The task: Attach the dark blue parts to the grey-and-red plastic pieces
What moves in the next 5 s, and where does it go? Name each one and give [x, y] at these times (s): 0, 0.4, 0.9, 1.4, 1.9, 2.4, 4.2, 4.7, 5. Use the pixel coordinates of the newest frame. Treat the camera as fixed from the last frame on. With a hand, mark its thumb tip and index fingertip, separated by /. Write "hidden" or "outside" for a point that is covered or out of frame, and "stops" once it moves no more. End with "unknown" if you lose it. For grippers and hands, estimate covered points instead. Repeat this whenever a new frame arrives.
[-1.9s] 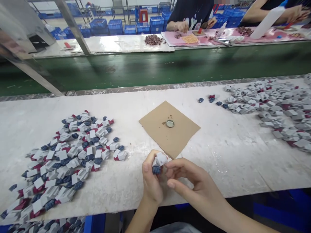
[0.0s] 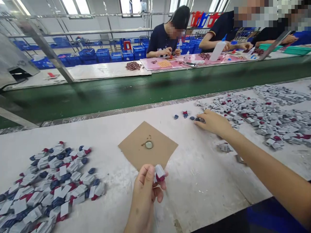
grey-and-red plastic piece: [159, 173] [142, 180] [135, 193] [134, 179] [132, 180] [131, 176] [109, 204] hidden hidden
small dark blue part: [199, 120] [198, 120] [173, 138] [151, 144] [152, 143] [148, 142] [113, 216] hidden hidden
grey-and-red plastic piece: [241, 159] [241, 159] [241, 159] [241, 159] [241, 159] [241, 159] hidden [244, 157] [223, 165]
left hand: [152, 164]/[157, 174] [149, 177]/[143, 163] [140, 196]/[144, 185] [134, 184]/[131, 172] [123, 183]/[131, 178] [133, 180]/[127, 171] [90, 200]/[114, 196] unknown
right hand: [196, 120]/[198, 118] [194, 122]/[196, 123] [168, 141]/[168, 140] [147, 148]/[147, 143] [149, 145]/[147, 142] [152, 145]/[146, 145] [211, 151]/[206, 145] [240, 158]/[239, 152] [228, 173]/[224, 157]

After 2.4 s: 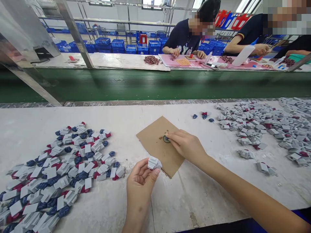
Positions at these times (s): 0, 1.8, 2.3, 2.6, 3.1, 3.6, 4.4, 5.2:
grey-and-red plastic piece: [155, 163] [139, 183] hidden hidden hidden hidden hidden hidden
small dark blue part: [167, 135] [144, 194] hidden hidden hidden hidden hidden hidden
grey-and-red plastic piece: [265, 168] hidden [266, 165] [249, 168] [168, 163] [155, 157] [154, 158] [156, 164]
small dark blue part: [195, 116] [195, 116] [195, 116] [195, 116] [195, 116] [185, 122] [168, 137] [165, 154]
left hand: [159, 166]/[150, 158] [126, 175]/[140, 178] unknown
right hand: [172, 138]/[164, 137] [238, 153]/[231, 146] [262, 165]/[261, 159] [254, 176]/[253, 160] [205, 123]/[203, 115] [185, 124]/[183, 123] [170, 138]/[169, 140] [168, 153]/[161, 150]

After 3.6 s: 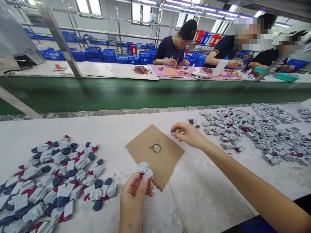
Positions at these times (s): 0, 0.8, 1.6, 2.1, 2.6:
grey-and-red plastic piece: [145, 171] [142, 172] [143, 180] [145, 179] [150, 179]
small dark blue part: [173, 131] [158, 147] [154, 167] [153, 172] [160, 174]
left hand: [149, 173]/[149, 175] [146, 174]/[148, 175] [153, 179]/[150, 174] [153, 180]/[152, 175] [156, 182]/[158, 176]
right hand: [173, 133]/[172, 131] [160, 147]/[159, 150] [156, 167]/[150, 164] [156, 171]/[149, 170] [162, 165]/[153, 168]

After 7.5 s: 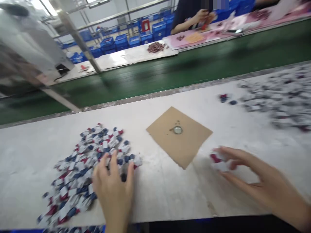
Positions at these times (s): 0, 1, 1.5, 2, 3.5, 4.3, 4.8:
grey-and-red plastic piece: [220, 161] [189, 159] hidden hidden [156, 161] [163, 166] [165, 168]
small dark blue part: [223, 100] [223, 100] [227, 95] [183, 128] [180, 135] [174, 158] [173, 160]
left hand: [132, 162]/[117, 151] [191, 163]/[183, 156] unknown
right hand: [228, 169]/[223, 151] [193, 160]/[182, 150] [222, 96]/[226, 97] [190, 117]/[190, 121] [179, 132]/[179, 139] [176, 161]/[170, 161] [177, 164]/[168, 162]

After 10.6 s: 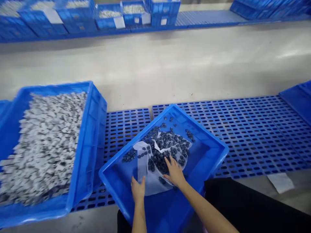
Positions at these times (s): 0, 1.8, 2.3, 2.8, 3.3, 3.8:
handful of dark blue parts: [163, 162] [163, 156] [168, 165] [174, 174] [185, 210] hidden
left hand: [142, 176]/[138, 174] [158, 155]/[153, 154] [160, 157]/[160, 156] unknown
right hand: [166, 174]/[166, 159] [163, 156]/[165, 151] [172, 158]/[168, 158] [177, 165]/[172, 166] [184, 191]/[184, 204] unknown

